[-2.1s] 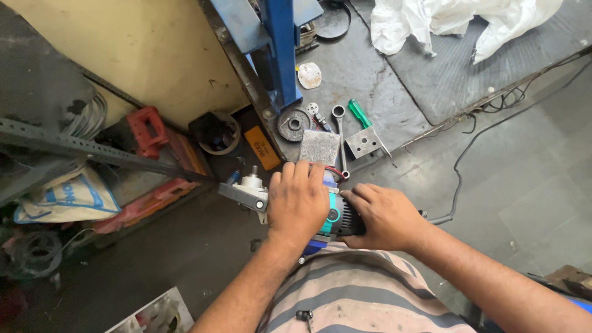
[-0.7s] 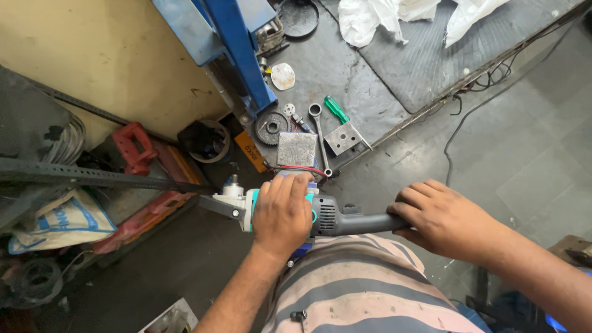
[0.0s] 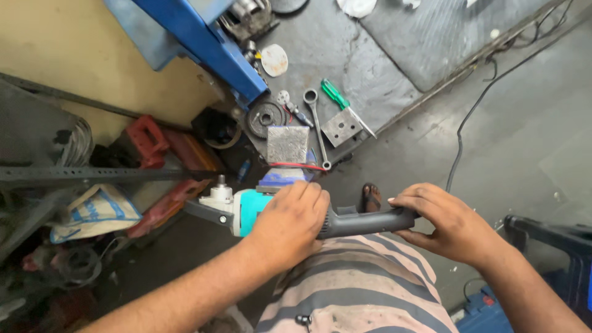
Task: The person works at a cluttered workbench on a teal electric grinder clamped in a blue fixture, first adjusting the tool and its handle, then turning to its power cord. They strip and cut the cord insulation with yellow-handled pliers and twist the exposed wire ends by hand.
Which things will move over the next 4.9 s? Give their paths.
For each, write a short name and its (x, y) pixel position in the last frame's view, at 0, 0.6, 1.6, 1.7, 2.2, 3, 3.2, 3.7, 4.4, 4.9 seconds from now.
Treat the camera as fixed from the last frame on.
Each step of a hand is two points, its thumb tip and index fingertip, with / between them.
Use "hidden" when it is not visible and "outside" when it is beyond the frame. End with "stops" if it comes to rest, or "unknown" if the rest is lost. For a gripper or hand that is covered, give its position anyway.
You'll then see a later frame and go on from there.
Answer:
teal electric grinder: (268, 213) (267, 212) (279, 216) (285, 214) (293, 211) (291, 202) (297, 203) (299, 206) (300, 217) (297, 217)
black plastic handle cover: (363, 223) (363, 224) (364, 223) (369, 222) (371, 221) (373, 212) (379, 214) (379, 218) (384, 227) (360, 222)
metal vise handle: (287, 261) (287, 261) (287, 261) (287, 261) (294, 259) (263, 288) (251, 255) (309, 263) (279, 267) (279, 270)
left hand: (314, 239)/(322, 201) (313, 243)/(319, 209) (162, 219)/(169, 200) (205, 229)/(220, 211) (325, 244)/(337, 233) (292, 286)/(285, 250) (247, 256)/(226, 232) (353, 271)/(352, 253) (284, 316)/(285, 312) (283, 282)/(277, 253)
right hand: (401, 234)/(393, 200) (400, 235)/(390, 202) (405, 233)/(396, 206) (407, 234)/(399, 208) (408, 232)/(388, 206) (407, 229)/(387, 204) (412, 227)/(394, 203) (413, 230)/(395, 205) (420, 240)/(398, 211) (352, 259)/(348, 187)

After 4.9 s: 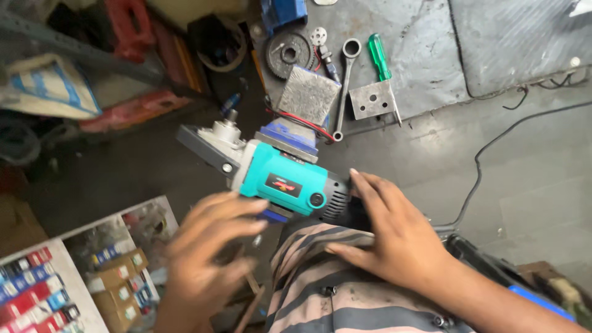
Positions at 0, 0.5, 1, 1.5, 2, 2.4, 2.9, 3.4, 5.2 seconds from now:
teal electric grinder: (289, 183) (286, 188) (284, 183) (288, 185) (298, 183) (305, 184) (303, 176) (301, 181) hidden
black plastic handle cover: (356, 211) (346, 210) (340, 248) (452, 252) (455, 292) (507, 222) (478, 41) (510, 45) (510, 45)
left hand: (259, 257)/(258, 219) (288, 210)/(309, 165) (294, 212)/(313, 164) (294, 220)/(313, 163) (295, 219)/(315, 163) (322, 240)/(346, 179) (334, 222)/(350, 172) (324, 228)/(339, 179) (368, 200)/(364, 203)
right hand: (334, 246)/(357, 170) (321, 223)/(334, 168) (326, 234)/(352, 187) (401, 267)/(454, 210) (550, 292)/(433, 235) (589, 212)/(473, 151) (439, 64)/outside (559, 105)/outside (365, 288)/(377, 288)

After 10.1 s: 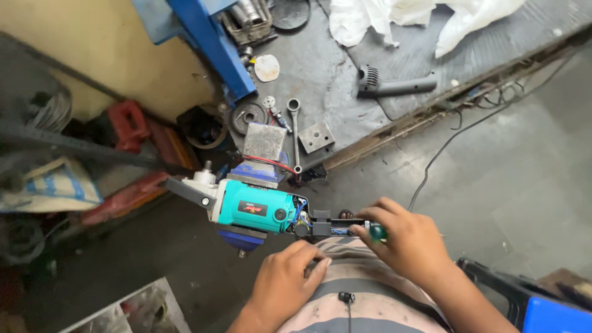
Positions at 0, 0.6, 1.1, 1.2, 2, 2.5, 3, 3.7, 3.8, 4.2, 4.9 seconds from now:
green-handled screwdriver: (376, 232) (331, 210) (342, 201) (342, 200) (455, 192) (429, 187) (367, 203) (344, 202) (342, 203) (354, 209) (383, 203)
left hand: (327, 263)/(321, 256) (330, 257)/(325, 244) (329, 252)/(315, 240) (327, 245)/(313, 232) (327, 241)/(319, 224) (338, 247)/(314, 243) (324, 237)/(308, 217) (322, 239)/(302, 213) (323, 238)/(307, 218) (319, 247)/(317, 219) (331, 238)/(323, 221)
right hand: (357, 232)/(360, 218) (327, 218)/(324, 207) (330, 219)/(329, 214) (332, 219)/(331, 215) (473, 191)/(451, 210) (440, 182)/(429, 207) (352, 218)/(350, 208) (325, 217)/(325, 195) (325, 222)/(322, 196) (341, 232)/(337, 215) (391, 195)/(385, 215)

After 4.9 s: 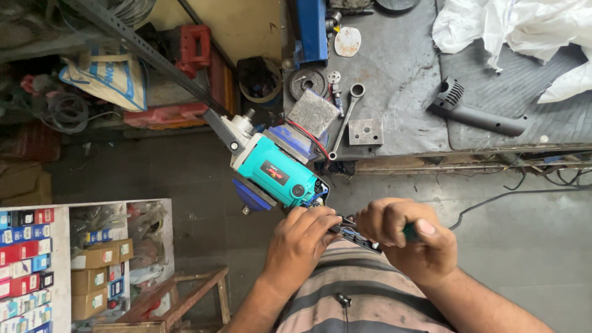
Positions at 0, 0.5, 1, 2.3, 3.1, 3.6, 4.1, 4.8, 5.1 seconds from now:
green-handled screwdriver: (410, 231) (350, 225) (338, 228) (325, 222) (298, 257) (321, 253) (311, 253) (334, 260) (334, 254)
left hand: (338, 239)/(337, 219) (324, 234)/(330, 219) (316, 231)/(320, 223) (342, 227)/(335, 219) (332, 244)/(324, 237) (339, 246)/(337, 238) (335, 241)/(332, 234) (317, 240)/(327, 235) (318, 240)/(320, 234)
right hand: (424, 228)/(405, 244) (357, 223)/(350, 232) (327, 237)/(332, 231) (356, 207)/(346, 196) (345, 239)/(344, 223) (355, 238)/(350, 220) (362, 245)/(352, 227) (354, 279)/(331, 253) (340, 283)/(327, 253)

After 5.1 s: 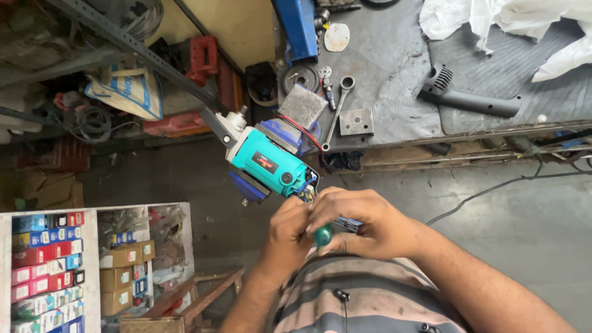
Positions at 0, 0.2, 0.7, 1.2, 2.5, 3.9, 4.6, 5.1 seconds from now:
green-handled screwdriver: (323, 236) (316, 233) (322, 237) (341, 237) (331, 241) (442, 264) (424, 245) hidden
left hand: (312, 226)/(313, 220) (315, 228)/(320, 220) (319, 228)/(323, 219) (331, 224)/(319, 223) (329, 219)/(331, 218) (344, 215)/(357, 210) (366, 216)/(386, 218) (349, 216)/(353, 210)
right hand: (323, 258)/(310, 232) (328, 252)/(301, 231) (324, 237)/(324, 246) (346, 242)/(333, 234) (345, 235)/(327, 239) (458, 259)/(432, 268) (434, 238)/(416, 248) (416, 240)/(400, 254)

